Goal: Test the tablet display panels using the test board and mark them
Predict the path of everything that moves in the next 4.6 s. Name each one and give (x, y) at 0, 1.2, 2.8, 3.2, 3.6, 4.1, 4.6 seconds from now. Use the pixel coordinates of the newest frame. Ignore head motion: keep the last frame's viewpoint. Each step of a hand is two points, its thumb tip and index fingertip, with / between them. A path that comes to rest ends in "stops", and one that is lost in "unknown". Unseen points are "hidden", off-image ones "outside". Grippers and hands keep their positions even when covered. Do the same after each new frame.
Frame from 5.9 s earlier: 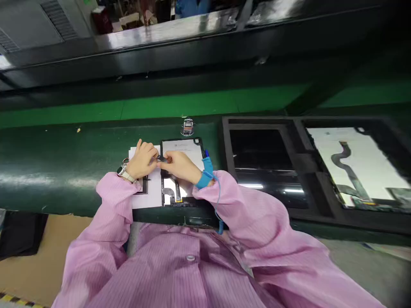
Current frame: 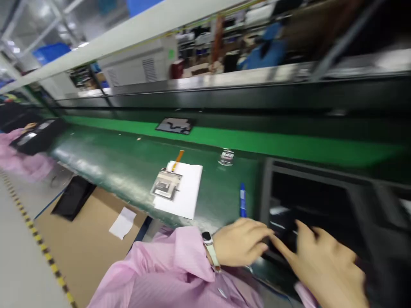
tablet display panel with black flex cable: (315, 221) outside (211, 183) stops
blue marker pen: (243, 200) (243, 200) (235, 225) (235, 226) (235, 227) (235, 225) (244, 232)
small blue marker cap: hidden hidden (210, 233) (189, 215) (194, 210) (194, 210) (198, 223)
left hand: (270, 250)/(271, 238) (271, 215)/(275, 211) (214, 227)/(213, 239) (193, 210)/(190, 224) (195, 206)/(198, 207) (196, 206)/(198, 207) (201, 218)/(207, 219)
right hand: (274, 230)/(286, 218) outside (218, 213)/(214, 226) unknown

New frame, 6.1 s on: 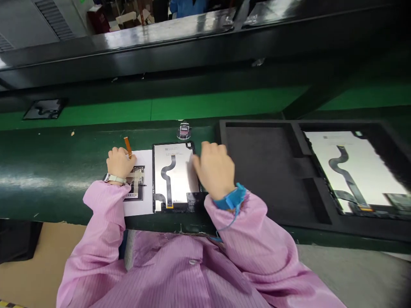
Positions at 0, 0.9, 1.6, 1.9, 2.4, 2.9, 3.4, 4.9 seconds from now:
tablet display panel with black flex cable: (175, 177) (175, 172) (175, 173) (175, 173) (175, 173) (175, 172) (175, 173) (164, 166)
test board's orange ribbon cable: (128, 146) (135, 144) (152, 169) (152, 171) (152, 172) (142, 169) (130, 167) (129, 158)
left hand: (134, 156)/(130, 154) (131, 145)/(134, 149) (155, 170)/(153, 175) (156, 172)/(154, 178) (157, 173)/(154, 179) (159, 174)/(155, 179) (135, 173)/(137, 170) (148, 202)/(151, 199)
right hand: (193, 159)/(200, 149) (176, 158)/(163, 166) (162, 174)/(164, 181) (162, 174)/(163, 181) (162, 174)/(163, 181) (161, 174)/(162, 180) (176, 182)/(175, 169) (167, 205)/(175, 180)

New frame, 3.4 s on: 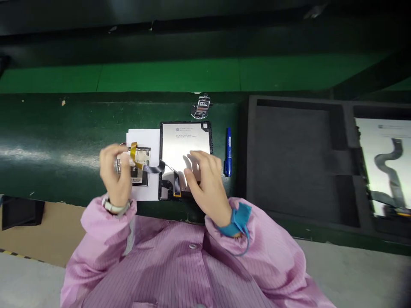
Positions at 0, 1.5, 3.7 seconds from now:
tablet display panel with black flex cable: (186, 160) (174, 151) (171, 143)
test board's orange ribbon cable: (134, 153) (133, 141) hidden
left hand: (137, 158)/(140, 153) (153, 191)/(156, 187) (138, 148)/(149, 144)
right hand: (186, 170)/(185, 154) (179, 201)/(194, 173) (186, 183)/(203, 140)

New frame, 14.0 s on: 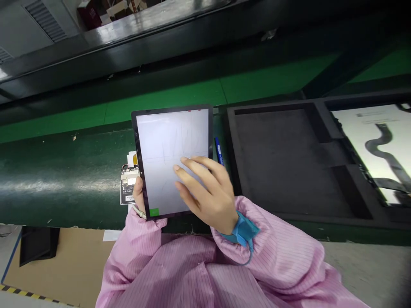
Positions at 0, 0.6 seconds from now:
tablet display panel with black flex cable: (174, 161) (164, 167)
left hand: (137, 174)/(162, 161) (136, 176)/(149, 166)
right hand: (179, 181)/(175, 169) (210, 170)/(203, 158)

